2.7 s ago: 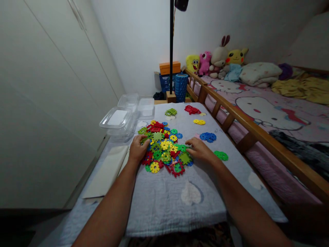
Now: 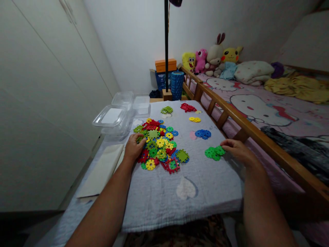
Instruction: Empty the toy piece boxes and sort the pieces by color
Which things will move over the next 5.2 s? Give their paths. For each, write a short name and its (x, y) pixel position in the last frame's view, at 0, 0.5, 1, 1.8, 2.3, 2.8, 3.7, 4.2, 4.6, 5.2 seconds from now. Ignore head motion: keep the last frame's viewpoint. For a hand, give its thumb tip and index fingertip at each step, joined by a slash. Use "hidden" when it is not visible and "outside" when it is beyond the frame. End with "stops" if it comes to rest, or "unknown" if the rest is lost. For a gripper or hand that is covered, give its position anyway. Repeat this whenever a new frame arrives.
olive green square gear piece: (182, 156) (182, 156) (183, 157) (176, 109) (173, 110) (168, 109) hidden hidden hidden hidden
green snowflake disc: (170, 129) (170, 129) (170, 129) (170, 129) (170, 129) (170, 129) (170, 129) (173, 124) (176, 127) (176, 127)
right hand: (221, 147)/(221, 148) (206, 148)/(204, 147) (186, 153)/(185, 152) (175, 112)/(178, 110) (175, 115)/(175, 111) (171, 117)/(170, 109) (173, 133)/(168, 129) (174, 126)/(173, 129) (177, 129)/(176, 132) (177, 128)/(175, 130)

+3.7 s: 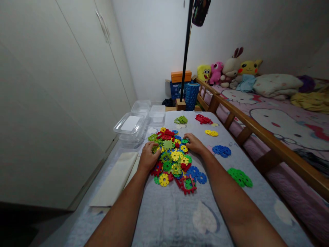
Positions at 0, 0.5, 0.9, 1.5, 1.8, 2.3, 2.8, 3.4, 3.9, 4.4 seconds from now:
green snowflake disc: (185, 141) (189, 137) (192, 140) (192, 139) (203, 144) (229, 170) hidden hidden hidden hidden
blue snowflake disc: (190, 146) (190, 146) (190, 146) (190, 146) (190, 146) (190, 146) (190, 146) (194, 148) (216, 148) hidden
right hand: (188, 145)/(183, 141) (189, 138)/(188, 141) (193, 142)/(191, 144) (193, 141)/(190, 143) (203, 144)/(202, 140) (230, 170)/(227, 170) (200, 154)/(194, 149) (195, 149)/(192, 148) (220, 146)/(217, 144) (210, 148)/(208, 147)

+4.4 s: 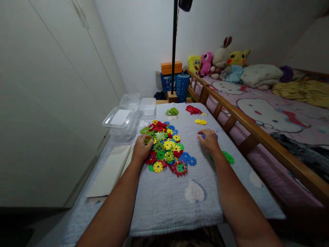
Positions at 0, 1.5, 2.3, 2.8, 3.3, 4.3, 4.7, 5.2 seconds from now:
blue snowflake disc: (186, 157) (186, 156) (188, 143) (193, 138) (212, 137) hidden hidden hidden
blue snowflake disc: hidden hidden (186, 149) (186, 149) (186, 149) (186, 149) (187, 148) (204, 136)
right hand: (199, 136)/(197, 136) (187, 159)/(187, 154) (191, 142)/(188, 141) (195, 136)/(192, 135) (215, 134)/(213, 134) (201, 137)/(199, 135) (187, 150)/(185, 148) (206, 133)/(206, 132)

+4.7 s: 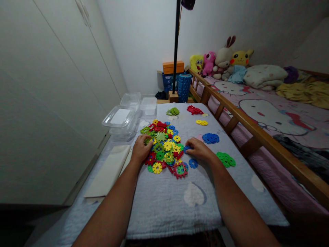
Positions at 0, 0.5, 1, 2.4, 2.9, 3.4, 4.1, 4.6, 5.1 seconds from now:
blue snowflake disc: (187, 149) (205, 137) (207, 136) hidden hidden hidden hidden hidden hidden
yellow snowflake disc: (177, 139) (177, 139) (177, 139) (179, 140) (182, 141) (199, 123) (198, 121) hidden hidden
green snowflake disc: hidden (181, 147) (181, 147) (181, 147) (181, 147) (181, 147) (181, 147) (180, 145) (201, 142)
right hand: (187, 151)/(185, 149) (208, 134)/(207, 133) (208, 136)/(206, 135) (182, 143)/(178, 138) (182, 143)/(180, 139) (200, 125)/(198, 123) (197, 128)/(194, 127) (183, 147)/(181, 145) (203, 141)/(203, 141)

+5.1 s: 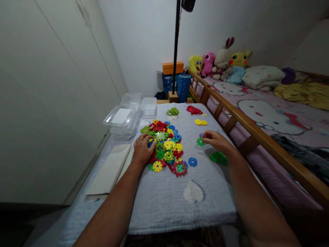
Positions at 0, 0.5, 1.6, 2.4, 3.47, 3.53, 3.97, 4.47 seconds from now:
green snowflake disc: (200, 141) (220, 154) hidden hidden hidden hidden hidden hidden
blue snowflake disc: (193, 162) (193, 162) (205, 137) (210, 136) hidden hidden hidden hidden
left hand: (155, 142)/(153, 139) (155, 143)/(153, 139) (154, 141)/(153, 139) (155, 141)/(154, 139) (155, 142)/(153, 139) (155, 143)/(153, 138) (157, 144)/(154, 138) (143, 136)/(146, 135)
right hand: (202, 140)/(203, 140) (220, 152)/(219, 153) (207, 139)/(206, 138) (213, 133)/(211, 134) (169, 175)/(168, 150) (168, 173)/(167, 149) (165, 157)/(166, 140) (153, 182)/(148, 164)

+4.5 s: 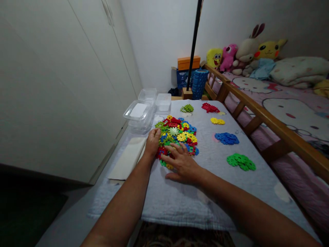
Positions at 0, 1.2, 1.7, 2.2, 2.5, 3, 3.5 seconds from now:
olive green gear piece: hidden (174, 132) (183, 117) (195, 110) (193, 110) (190, 109) (190, 109)
left hand: (158, 130)/(161, 130) (165, 132)/(165, 129) stops
right hand: (166, 176)/(162, 158) (174, 136)/(176, 133) (186, 119)/(189, 119) (194, 112)/(198, 110) (193, 112)/(196, 110) (193, 115)/(192, 112) (174, 121)/(172, 120)

